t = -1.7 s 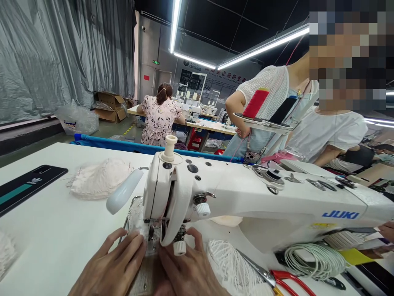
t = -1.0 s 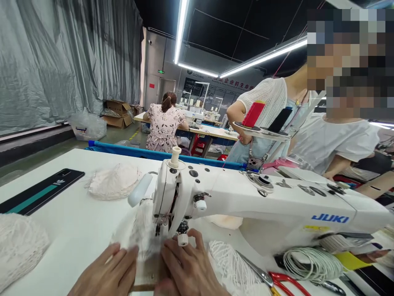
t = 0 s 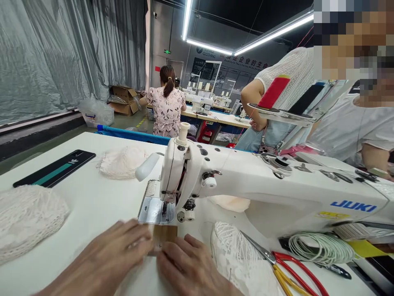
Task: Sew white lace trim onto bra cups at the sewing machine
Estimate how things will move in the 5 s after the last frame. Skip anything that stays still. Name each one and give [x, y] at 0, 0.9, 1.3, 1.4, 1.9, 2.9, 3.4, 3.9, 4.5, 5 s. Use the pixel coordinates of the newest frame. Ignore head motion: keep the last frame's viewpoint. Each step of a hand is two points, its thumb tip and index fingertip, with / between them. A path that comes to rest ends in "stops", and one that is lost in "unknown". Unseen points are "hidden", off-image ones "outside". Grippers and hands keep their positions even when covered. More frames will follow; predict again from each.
white lace bra cup with mesh edge: [135, 276] [130, 262] [128, 261] [128, 261] [128, 260] [140, 246] [142, 214] [137, 201] [136, 201] [134, 199]
left hand: [143, 245]/[163, 241] [137, 223]/[151, 222] [135, 225]/[151, 219] [135, 225]/[152, 218] [137, 226]/[153, 215] [142, 230]/[148, 228] unknown
right hand: [169, 262]/[160, 259] [162, 250]/[163, 257] [161, 249]/[160, 256] [162, 248]/[161, 256] [161, 246]/[163, 256] [161, 241]/[157, 245] [151, 260]/[163, 224] [169, 234]/[165, 232] [170, 232]/[166, 230] [169, 236]/[164, 230]

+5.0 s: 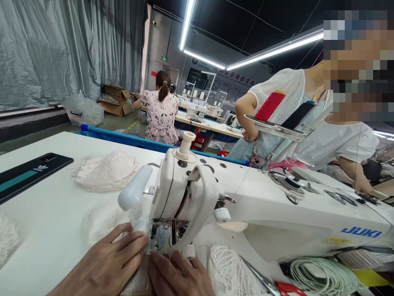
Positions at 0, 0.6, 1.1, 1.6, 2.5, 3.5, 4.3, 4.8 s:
white lace bra cup with mesh edge: [115, 220] [112, 214] [103, 247] outside hidden hidden hidden hidden
left hand: [138, 248]/[145, 259] [116, 232]/[146, 225] [58, 285]/outside unknown
right hand: [158, 277]/[151, 263] [153, 295]/[156, 264] outside unknown

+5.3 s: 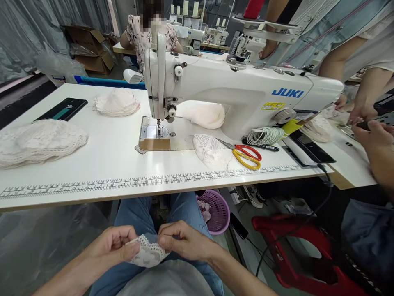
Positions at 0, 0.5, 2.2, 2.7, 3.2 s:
white lace bra cup with mesh edge: [147, 252] [143, 251] [151, 233] [139, 240] [148, 236]
left hand: [143, 239]/[128, 253] [146, 240]/[134, 255] [151, 242]/[151, 242] unknown
right hand: [159, 242]/[167, 254] [150, 265]/[159, 259] [159, 239]/[160, 244] [164, 246]/[156, 248] [160, 229]/[156, 234]

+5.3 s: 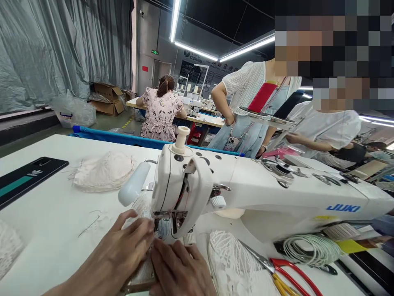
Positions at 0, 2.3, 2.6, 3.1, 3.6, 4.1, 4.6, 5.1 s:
white lace bra cup: [234, 263] [234, 263] [221, 269] [195, 240] stops
right hand: [143, 282]/[153, 249] outside [216, 252]/[210, 259] [159, 260]/[161, 242] [165, 252]/[163, 249] [165, 248]/[157, 243] [163, 252]/[158, 250] [161, 254]/[157, 248]

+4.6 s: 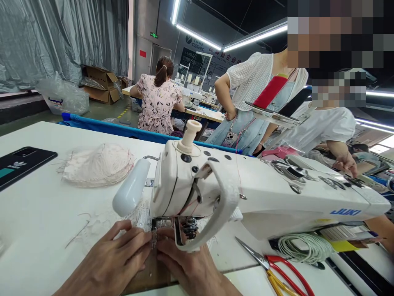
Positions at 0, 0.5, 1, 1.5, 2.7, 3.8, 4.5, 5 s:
white lace bra cup with mesh edge: [134, 221] [134, 221] [134, 222] [135, 221] [135, 220] [133, 213] outside [157, 288]
white lace bra cup: [195, 236] [195, 236] [195, 235] [197, 235] [198, 236] [200, 231] [218, 239] [218, 239]
left hand: [146, 251]/[155, 251] [147, 250]/[156, 250] [150, 252]/[156, 249] [149, 253]/[156, 250] [146, 255]/[153, 254] [149, 242]/[152, 236] [138, 273]/[135, 285] [145, 274]/[156, 274]
right hand: [161, 252]/[156, 250] [160, 254]/[155, 248] [159, 254]/[155, 245] [163, 248]/[163, 240] [154, 262]/[154, 247] [157, 253]/[160, 239] outside/[160, 281] [159, 270]/[164, 268]

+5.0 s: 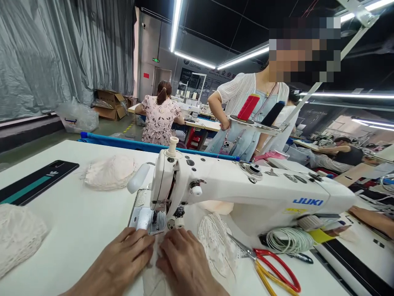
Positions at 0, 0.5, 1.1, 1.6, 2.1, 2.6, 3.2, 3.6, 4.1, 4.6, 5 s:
white lace bra cup with mesh edge: [156, 265] [170, 238] [172, 231] [170, 229] [170, 228] [171, 222] [170, 221] [169, 219] [162, 238] hidden hidden
left hand: [148, 250]/[156, 254] [145, 244]/[152, 239] [143, 248]/[155, 246] [146, 249]/[156, 246] [149, 249]/[157, 246] [153, 234]/[158, 227] [148, 236]/[156, 228] [144, 240]/[154, 231] [133, 246]/[147, 224] unknown
right hand: [159, 254]/[163, 252] [167, 231]/[157, 222] [151, 273]/[155, 263] [150, 264]/[156, 263] [143, 287]/[158, 264] [149, 270]/[157, 224] [148, 279]/[158, 243] [148, 255]/[159, 231] [164, 251]/[162, 255] unknown

